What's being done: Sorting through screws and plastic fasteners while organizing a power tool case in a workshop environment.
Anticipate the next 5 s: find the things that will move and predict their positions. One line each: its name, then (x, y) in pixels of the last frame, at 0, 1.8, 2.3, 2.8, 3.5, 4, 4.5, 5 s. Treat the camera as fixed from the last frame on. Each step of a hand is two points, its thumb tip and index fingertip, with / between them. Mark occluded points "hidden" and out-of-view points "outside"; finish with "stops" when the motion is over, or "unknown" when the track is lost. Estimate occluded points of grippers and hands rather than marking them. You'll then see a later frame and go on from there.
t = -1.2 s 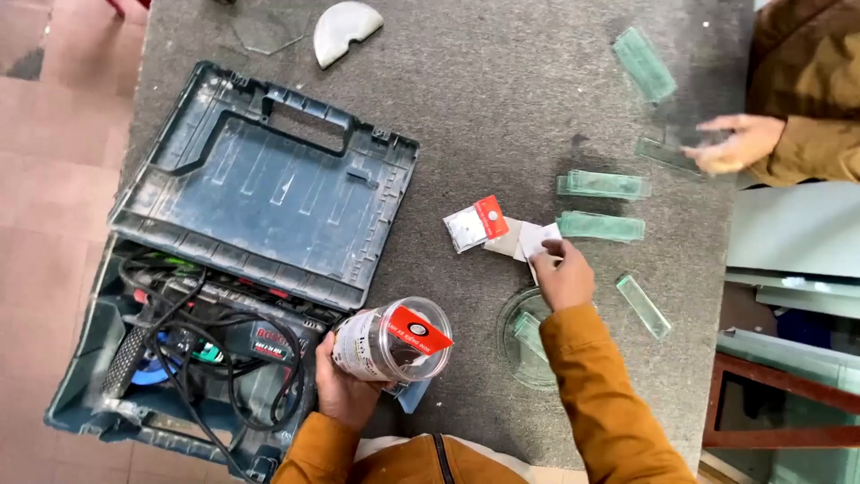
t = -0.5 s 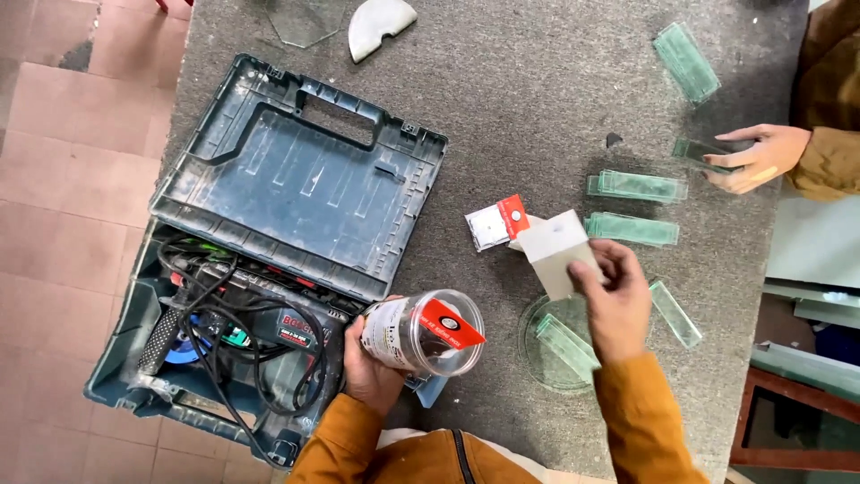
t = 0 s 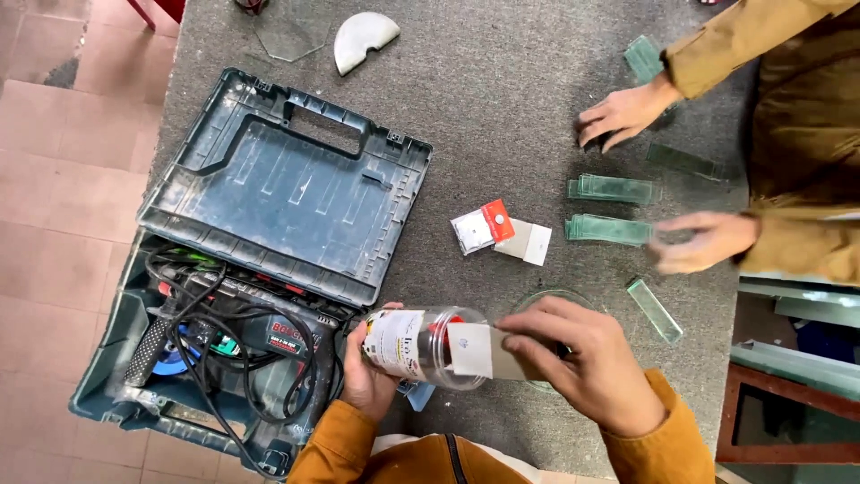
clear plastic jar with label: (423, 347) hidden (411, 300) (421, 312) (422, 329) (400, 283) (438, 288) (472, 292)
small white and grey packet: (523, 242) (523, 242) (523, 242) (523, 242) (523, 242) (500, 246) (513, 249) (513, 265)
plastic packet with red header: (481, 227) (464, 230) (594, 223) (506, 307) (464, 329) hidden hidden hidden
right hand: (510, 343)/(500, 328) (473, 233)/(486, 214) (594, 220)/(598, 219) (502, 310)/(507, 301) (457, 336)/(453, 322) (505, 247)/(522, 217) (516, 252)/(528, 249) (523, 270)/(524, 267)

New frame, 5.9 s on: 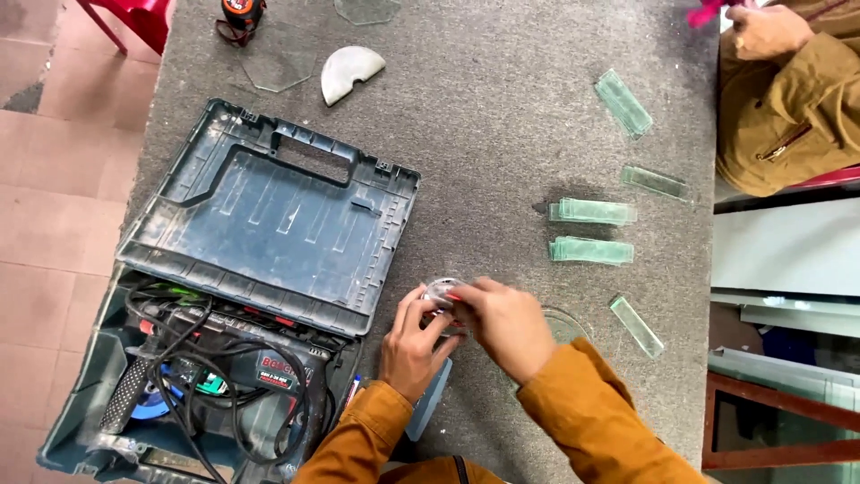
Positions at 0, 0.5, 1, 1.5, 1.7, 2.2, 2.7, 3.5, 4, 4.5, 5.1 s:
clear plastic jar with label: (441, 302) (440, 302) (446, 308) (445, 310) (444, 311) (447, 311) (444, 299) outside outside outside outside
orange jar lid: (606, 424) (606, 424) (606, 424) (606, 424) (606, 424) (606, 424) (606, 418) outside outside outside outside
left hand: (457, 332)/(452, 316) (462, 335)/(444, 303) (450, 317)/(449, 315) (449, 306)/(439, 309) (443, 313)/(443, 311) (437, 321)/(446, 309) (467, 327)/(432, 273) outside outside outside outside
right hand: (455, 309)/(450, 294) (454, 305)/(455, 305) (536, 221)/(532, 217) (538, 212)/(536, 210) (524, 212)/(520, 202) (509, 298)/(505, 279) (584, 411)/(620, 399) outside outside/(518, 472) outside outside

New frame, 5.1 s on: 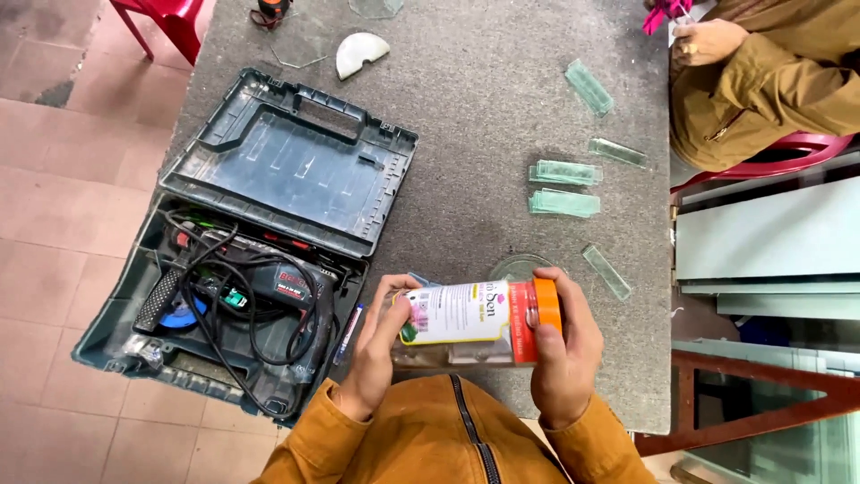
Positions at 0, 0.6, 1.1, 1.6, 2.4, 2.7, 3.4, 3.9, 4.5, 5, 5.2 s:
clear plastic jar with label: (464, 324) (460, 262) hidden hidden (482, 291) (465, 256) (474, 246) stops
orange jar lid: (547, 317) (545, 250) hidden hidden (568, 295) (551, 241) (482, 234) stops
blue plastic box of screws: (417, 280) (417, 280) (417, 280) (417, 280) (417, 280) (417, 280) (417, 280) (432, 312) (458, 340) (446, 339) (449, 336)
left hand: (405, 299)/(420, 296) (395, 269)/(414, 255) unknown
right hand: (549, 322)/(537, 276) (546, 259)/(545, 217) (527, 216)/(523, 205) unknown

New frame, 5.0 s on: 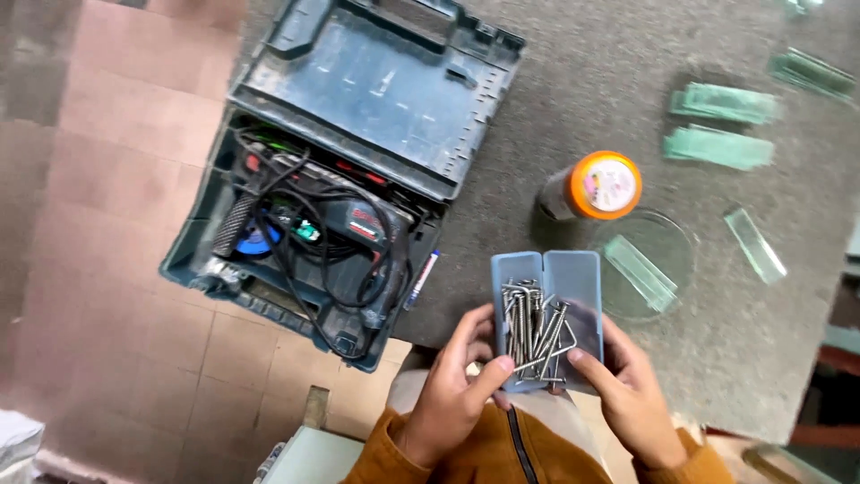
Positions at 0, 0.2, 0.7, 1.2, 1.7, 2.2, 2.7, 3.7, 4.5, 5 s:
blue plastic box of screws: (547, 321) (535, 301) (562, 293) (541, 288) stops
small clear plastic bag: hidden hidden hidden hidden hidden hidden (259, 205) (338, 261) (346, 281) (379, 307)
handful of metal screws: hidden hidden hidden hidden hidden hidden hidden (301, 260) (306, 279) (340, 295)
left hand: (509, 359)/(504, 316) (443, 386)/(442, 356) (358, 338)/(369, 321) (174, 241)/(180, 231) (266, 218)/(256, 197) (253, 244)/(257, 236) (190, 233)/(199, 228) (265, 262)/(273, 266) (271, 263)/(301, 261) (289, 279)/(332, 251)
right hand: (569, 352)/(562, 305) (553, 328)/(547, 301) (582, 322)/(592, 304) (399, 280)/(422, 253) (368, 263)/(399, 236) (270, 225)/(267, 202) (257, 208)/(264, 209) (359, 265)/(359, 257) (350, 297)/(394, 268) (461, 286)/(415, 255)

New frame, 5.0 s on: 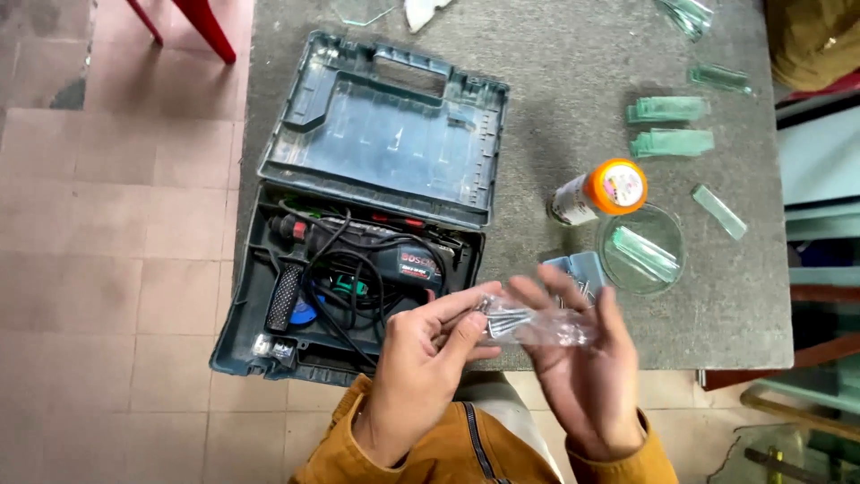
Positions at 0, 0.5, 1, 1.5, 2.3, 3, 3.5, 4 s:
small clear plastic bag: (535, 324) (539, 325) (572, 282) (507, 218) (516, 232) stops
handful of metal screws: (505, 321) (554, 329) (581, 324) (603, 303) (585, 331) hidden hidden hidden
small metal hex key: hidden hidden hidden hidden (532, 263) (514, 268) (507, 275) hidden
small metal hex key: hidden hidden hidden hidden hidden (467, 234) (505, 249) (546, 266)
open blue drill case: (370, 215) (370, 215) (370, 215) (370, 215) (383, 225) (363, 222) (371, 212) (385, 219)
left hand: (484, 314)/(498, 283) (585, 307)/(598, 271) (631, 244)/(645, 233) (499, 204)/(502, 195) (487, 261)/(499, 223) (449, 258)/(459, 224) (470, 239)/(463, 237) (541, 259)/(548, 261)
right hand: (606, 286)/(543, 273) (566, 296)/(521, 296) (602, 308)/(566, 302) (620, 292)/(590, 280) (598, 316)/(574, 310) (521, 275)/(518, 300) (510, 286)/(518, 286) (575, 282)/(569, 280)

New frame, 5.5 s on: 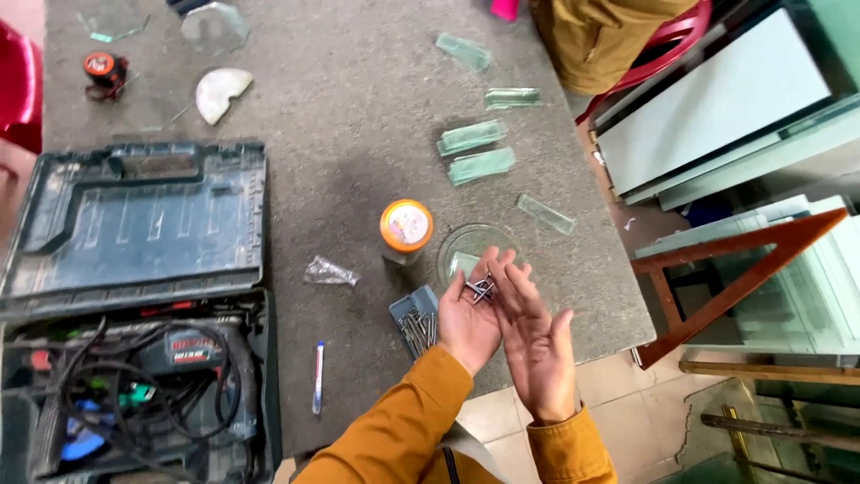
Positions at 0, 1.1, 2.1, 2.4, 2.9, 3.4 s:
handful of metal screws: (480, 288) (405, 379) hidden hidden hidden hidden
left hand: (461, 269)/(495, 249) (398, 361)/(404, 343) (406, 350)/(402, 334) (365, 398)/(374, 385) outside (73, 398)/(42, 399)
right hand: (573, 309)/(506, 269) (459, 371)/(440, 374) (459, 376)/(443, 376) (447, 369)/(438, 367) (339, 349)/(337, 346) (254, 387)/(284, 340)

